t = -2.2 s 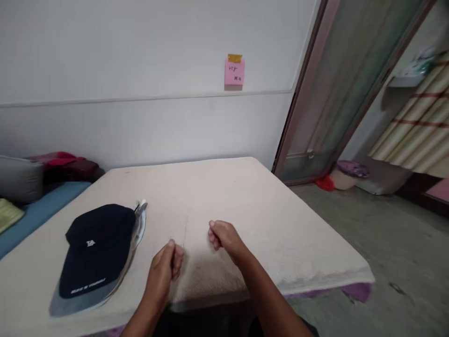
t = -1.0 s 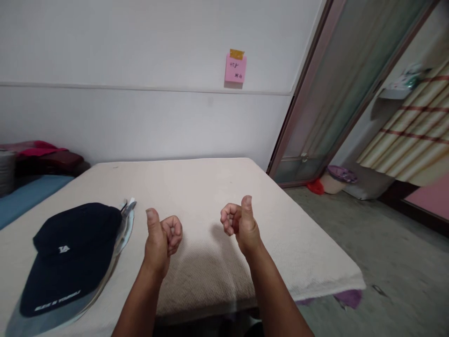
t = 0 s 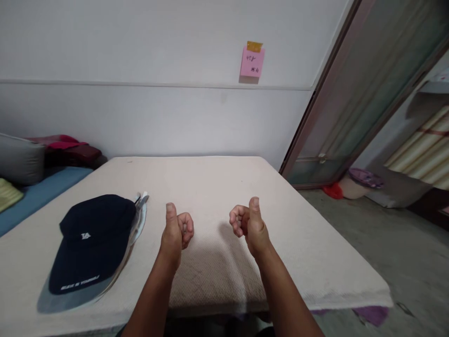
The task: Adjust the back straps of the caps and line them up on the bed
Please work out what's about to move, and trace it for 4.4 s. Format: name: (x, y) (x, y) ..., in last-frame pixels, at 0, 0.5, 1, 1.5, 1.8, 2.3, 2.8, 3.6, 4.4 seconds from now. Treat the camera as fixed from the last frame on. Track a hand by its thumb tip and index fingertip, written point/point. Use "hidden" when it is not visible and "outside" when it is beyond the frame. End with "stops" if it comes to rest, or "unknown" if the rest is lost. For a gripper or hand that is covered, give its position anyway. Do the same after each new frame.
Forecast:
navy baseball cap: (93, 240) (93, 240) (93, 240) (93, 240) (93, 240) (97, 233) (100, 223) (104, 206) (217, 257)
left hand: (171, 205)/(190, 230) (179, 221)/(177, 218) (132, 228)/(139, 225) (131, 235)/(131, 234) (141, 224)/(139, 223) (92, 248)/(75, 243) unknown
right hand: (256, 197)/(233, 222) (223, 232)/(217, 230) (211, 234)/(207, 237) (207, 237)/(203, 240) (208, 236)/(204, 240) (214, 238)/(208, 242) (214, 240)/(210, 244) (208, 240)/(205, 245) (242, 269)/(235, 257)

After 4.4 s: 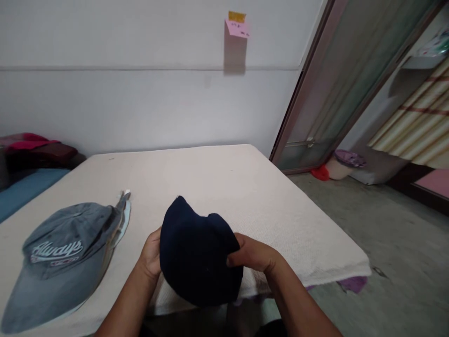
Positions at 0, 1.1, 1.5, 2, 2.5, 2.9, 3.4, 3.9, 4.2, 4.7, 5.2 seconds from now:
navy baseball cap: (201, 253) (204, 268) (207, 277) (206, 281) (203, 284) (203, 284) (202, 287) (203, 288) (203, 289) stops
right hand: (225, 263)/(218, 250) (228, 222)/(227, 219) (238, 206)/(231, 208) (220, 222)/(219, 229) (211, 223)/(213, 233) (206, 229)/(208, 238) (207, 234)/(209, 243) (209, 232)/(212, 238) (209, 236)/(210, 241) stops

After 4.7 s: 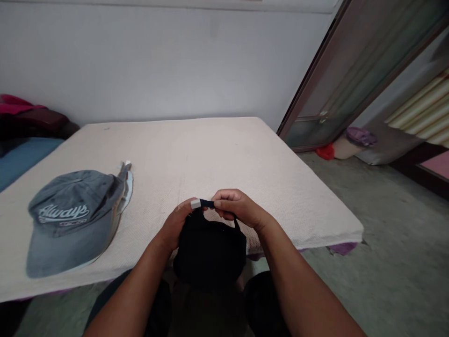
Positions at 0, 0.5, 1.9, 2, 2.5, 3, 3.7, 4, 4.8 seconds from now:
left hand: (202, 208)/(205, 213) (203, 210)/(210, 215) (202, 206)/(206, 212) (201, 206)/(206, 211) (208, 213)/(210, 213) (211, 215)/(216, 216) (209, 214)/(212, 213) (210, 217)/(214, 213) (206, 219)/(209, 214)
right hand: (215, 204)/(214, 210) (214, 205)/(215, 210) (218, 195)/(210, 199) (218, 201)/(211, 200) (214, 207)/(208, 203) (213, 208)/(206, 205) (208, 204)/(209, 205) (206, 204)/(207, 205) (215, 208)/(211, 206)

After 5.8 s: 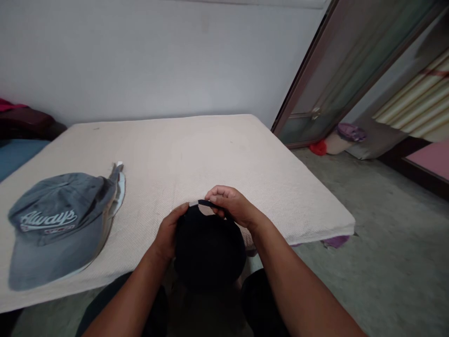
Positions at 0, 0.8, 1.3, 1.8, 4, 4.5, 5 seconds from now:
navy baseball cap: (210, 247) (204, 233) (175, 201) (208, 176) (270, 149) stops
left hand: (190, 205)/(202, 207) (177, 199)/(185, 195) (127, 189)/(132, 173) (175, 187)/(182, 182) (183, 195)/(182, 195) (120, 215)/(120, 214) (15, 303)/(13, 300)
right hand: (210, 199)/(208, 202) (227, 182)/(223, 186) (222, 214)/(213, 205) (245, 184)/(240, 177) (267, 185)/(267, 184) (248, 195)/(247, 193) (246, 195)/(247, 194)

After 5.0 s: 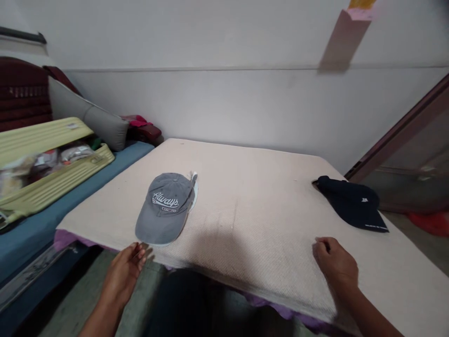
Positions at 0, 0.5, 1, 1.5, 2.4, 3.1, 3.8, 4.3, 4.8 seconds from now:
grey "Always" baseball cap: (165, 205) (165, 205) (164, 203) (166, 197) (242, 235) (252, 258) (251, 260) (255, 266) (257, 279)
left hand: (138, 246)/(139, 243) (137, 240)/(138, 236) (141, 234)/(142, 230) (153, 220)/(155, 208) (241, 254)/(239, 240) (240, 215)/(247, 218) (246, 220)/(246, 213) (259, 215)/(259, 214) (267, 224)/(268, 224)
right hand: (318, 243)/(318, 243) (318, 243)/(318, 242) (318, 243)/(318, 242) (321, 243)/(319, 243) (288, 215)/(270, 219) (295, 237)/(284, 226) (283, 229)/(277, 219) (285, 221)/(280, 221) (291, 218)/(290, 219)

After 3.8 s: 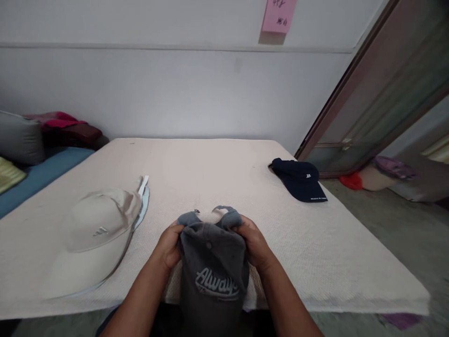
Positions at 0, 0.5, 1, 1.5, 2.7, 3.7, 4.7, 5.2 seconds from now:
grey "Always" baseball cap: (213, 267) (218, 272) (221, 286) stops
left hand: (194, 228)/(196, 218) (206, 220)/(208, 217) (216, 228)/(218, 227) (215, 229)/(217, 231) (215, 227)/(211, 233) (214, 228)/(213, 230) (218, 229)/(217, 231) (212, 225)/(212, 230)
right hand: (233, 230)/(225, 219) (234, 220)/(230, 220) (240, 215)/(239, 216) (223, 221)/(226, 226) (215, 224)/(216, 231) (214, 226)/(216, 223) (220, 227)/(222, 230) (227, 221)/(222, 220)

